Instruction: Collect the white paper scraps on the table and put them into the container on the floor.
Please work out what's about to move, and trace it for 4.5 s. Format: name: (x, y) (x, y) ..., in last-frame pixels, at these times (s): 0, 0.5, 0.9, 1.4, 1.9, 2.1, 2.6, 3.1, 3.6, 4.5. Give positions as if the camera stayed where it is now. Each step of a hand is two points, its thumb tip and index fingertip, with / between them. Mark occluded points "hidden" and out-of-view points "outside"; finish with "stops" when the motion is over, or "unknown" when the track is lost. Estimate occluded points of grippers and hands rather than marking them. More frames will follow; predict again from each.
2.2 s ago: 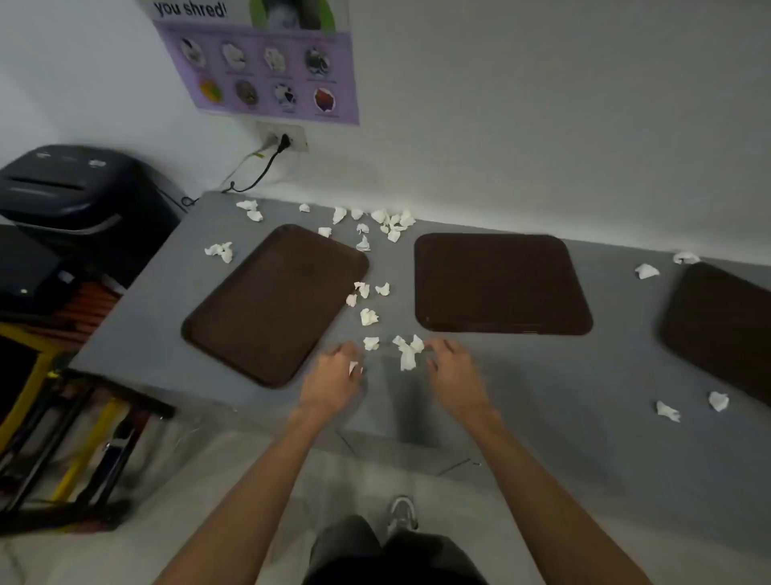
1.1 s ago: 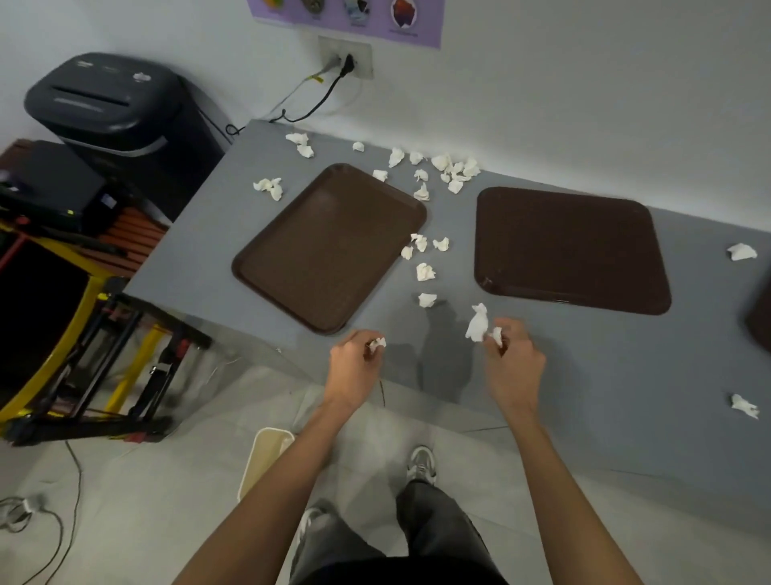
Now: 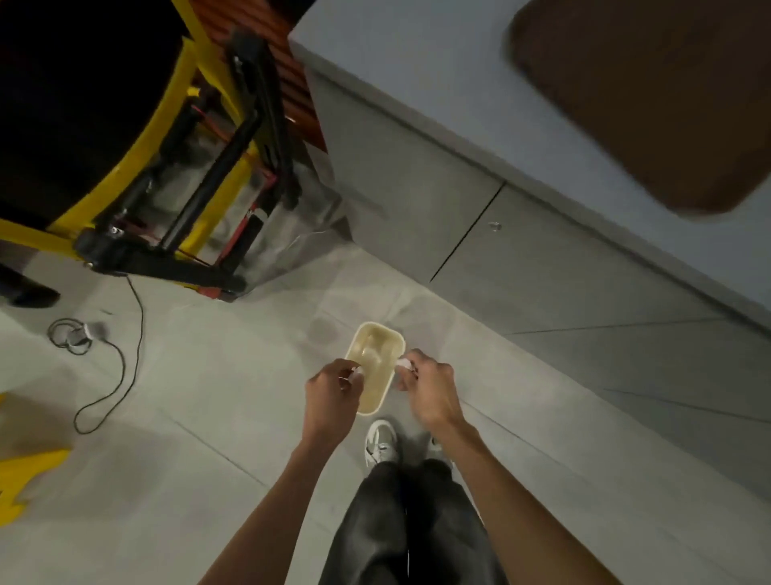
large white paper scrap: (405, 363) (376, 348) hidden hidden hidden hidden hidden hidden hidden hidden
white paper scrap: outside outside outside outside outside outside outside outside outside (587, 413)
white paper scrap: outside outside outside outside outside outside outside outside (736, 229) (424, 381)
left hand: (357, 373)/(361, 373) (360, 368)/(365, 366) (365, 382)/(362, 358) (377, 379)/(375, 345) (576, 452)/(582, 412) (689, 424)/(707, 400) outside outside outside (472, 414)/(464, 390)
right hand: (404, 370)/(397, 366) (382, 350)/(379, 353) (389, 352)/(387, 342) (442, 356)/(448, 326) outside outside outside outside outside (576, 425)/(585, 409)

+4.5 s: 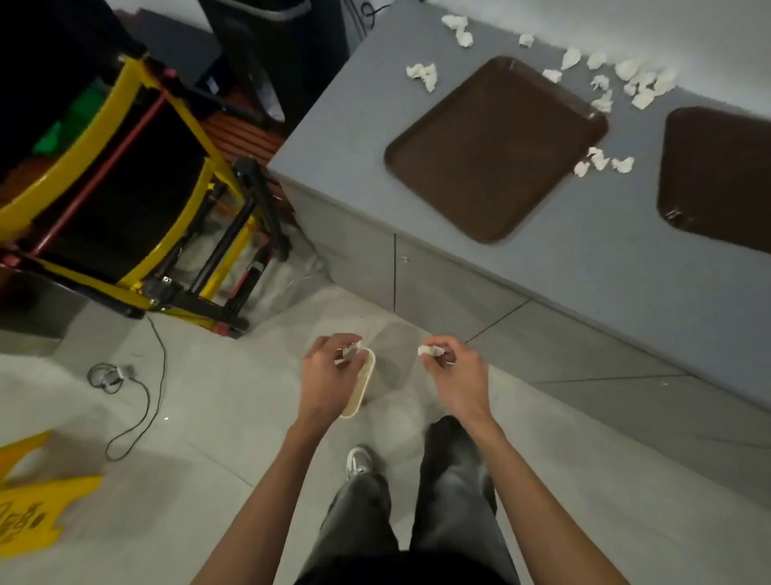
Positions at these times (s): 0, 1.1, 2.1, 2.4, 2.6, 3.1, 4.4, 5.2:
white paper scrap: (430, 351) (352, 374) hidden hidden hidden hidden hidden hidden
white paper scrap: (582, 169) (582, 169) (582, 169) (582, 169) (582, 169) (582, 169) (591, 225) (363, 364)
white paper scrap: (623, 164) (623, 164) (623, 164) (623, 164) (623, 164) (623, 164) (605, 240) (433, 353)
left hand: (364, 353)/(360, 341) (340, 409)/(333, 393) (347, 357)/(344, 327) (427, 296)/(426, 274) (491, 264)/(496, 247) (594, 184)/(600, 176) (592, 223)/(597, 219) (367, 367)/(368, 370)
right hand: (422, 356)/(424, 346) (355, 381)/(351, 370) (438, 329)/(446, 302) (547, 297)/(551, 277) (603, 267)/(610, 247) (651, 190)/(657, 176) (619, 250)/(610, 237) (434, 358)/(432, 350)

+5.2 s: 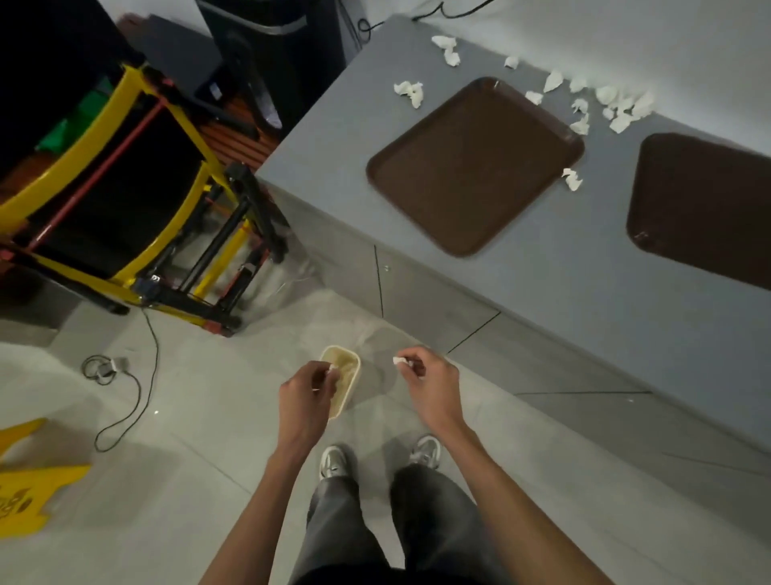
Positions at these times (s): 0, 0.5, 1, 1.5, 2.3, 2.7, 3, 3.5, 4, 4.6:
white paper scrap: (331, 368) (282, 408) (308, 393) hidden hidden hidden hidden hidden hidden hidden
white paper scrap: (400, 361) (329, 400) (329, 399) hidden hidden hidden hidden hidden hidden hidden
white paper scrap: (572, 179) (572, 179) (572, 179) (572, 179) (572, 179) (572, 179) (572, 179) (572, 179) (571, 173) (565, 193)
left hand: (334, 371)/(336, 374) (284, 409)/(285, 407) (310, 395)/(311, 395) (322, 392)/(318, 380) (249, 404)/(248, 383) (305, 364)/(311, 352) (397, 306)/(403, 301) (435, 215)/(440, 211) (425, 151)/(432, 146) (425, 86)/(427, 79)
right hand: (399, 365)/(398, 358) (329, 407)/(328, 398) (329, 400)/(329, 396) (332, 410)/(331, 400) (357, 399)/(365, 377) (447, 380)/(454, 359) (525, 333)/(527, 313) (564, 238)/(574, 221) (575, 176)/(578, 167) (576, 204)/(573, 200)

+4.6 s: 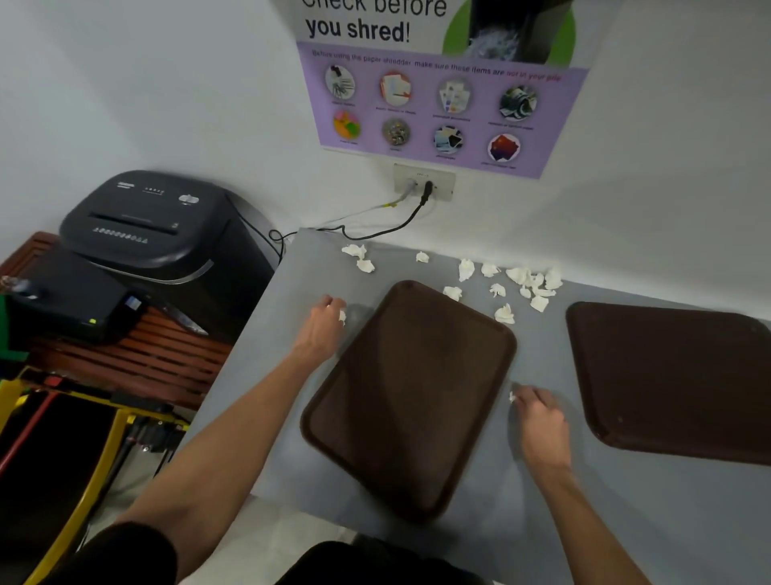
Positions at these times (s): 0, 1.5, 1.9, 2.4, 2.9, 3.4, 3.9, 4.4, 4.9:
white paper scrap: (512, 396) outside outside outside outside hidden hidden hidden hidden
white paper scrap: (341, 316) outside outside outside hidden hidden hidden hidden hidden
left hand: (342, 321)/(342, 310) outside outside outside outside outside outside outside (304, 539)/(306, 518)
right hand: (527, 412)/(522, 406) outside outside outside outside outside outside outside (431, 536)/(429, 514)

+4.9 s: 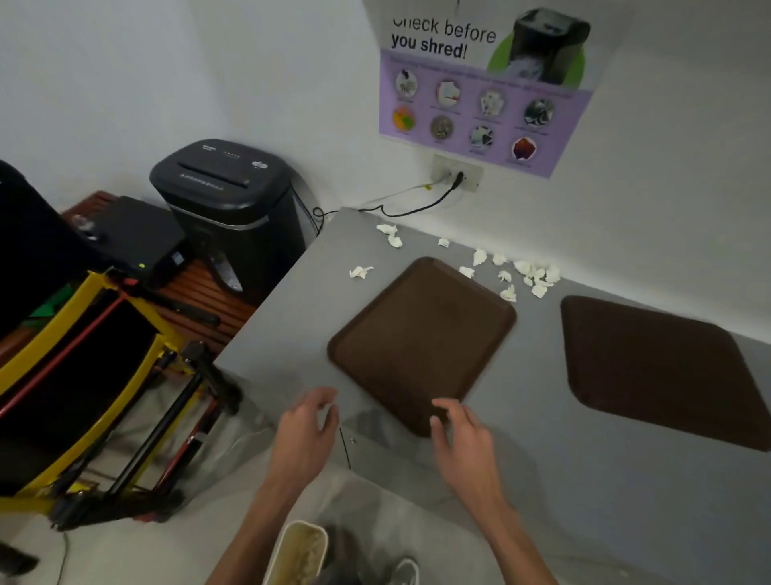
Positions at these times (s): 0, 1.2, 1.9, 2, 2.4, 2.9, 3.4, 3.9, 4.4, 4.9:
white paper scrap: (360, 273) (360, 280) (327, 346) (318, 376) (267, 505) (263, 584) (290, 580) hidden hidden hidden
white paper scrap: (395, 241) hidden (360, 329) (352, 359) (310, 491) (300, 562) (301, 554) hidden hidden hidden
left hand: (332, 409)/(335, 395) (352, 285)/(361, 276) (334, 351)/(329, 341) (324, 382)/(322, 370) (276, 513)/(269, 497) outside/(266, 579) outside/(289, 571) outside/(271, 567) outside/(286, 555) (379, 495)/(375, 465)
right hand: (434, 422)/(433, 407) (396, 250)/(390, 249) (355, 333)/(355, 322) (348, 365)/(348, 353) (305, 501)/(308, 491) (295, 569)/(296, 558) (303, 556)/(299, 540) (300, 552)/(302, 535) (346, 546)/(347, 517) (468, 479)/(468, 455)

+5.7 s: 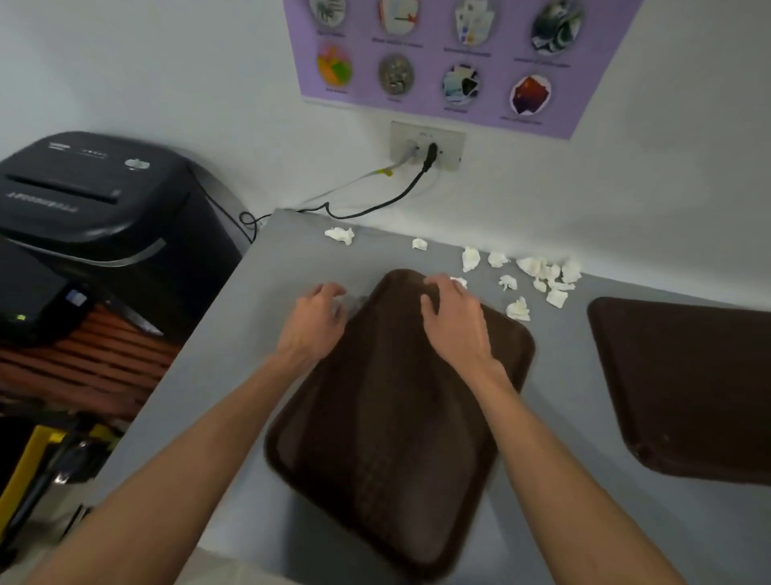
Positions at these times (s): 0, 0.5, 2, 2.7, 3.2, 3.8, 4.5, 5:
white paper scrap: (340, 235) (349, 237) outside outside hidden hidden hidden hidden
small white paper scrap: (419, 244) (413, 250) outside outside hidden hidden hidden hidden
left hand: (343, 307)/(343, 295) (345, 249)/(353, 228) outside outside outside outside outside outside/(510, 566)
right hand: (427, 295)/(429, 280) (424, 256)/(415, 250) outside outside outside outside outside outside/(675, 579)

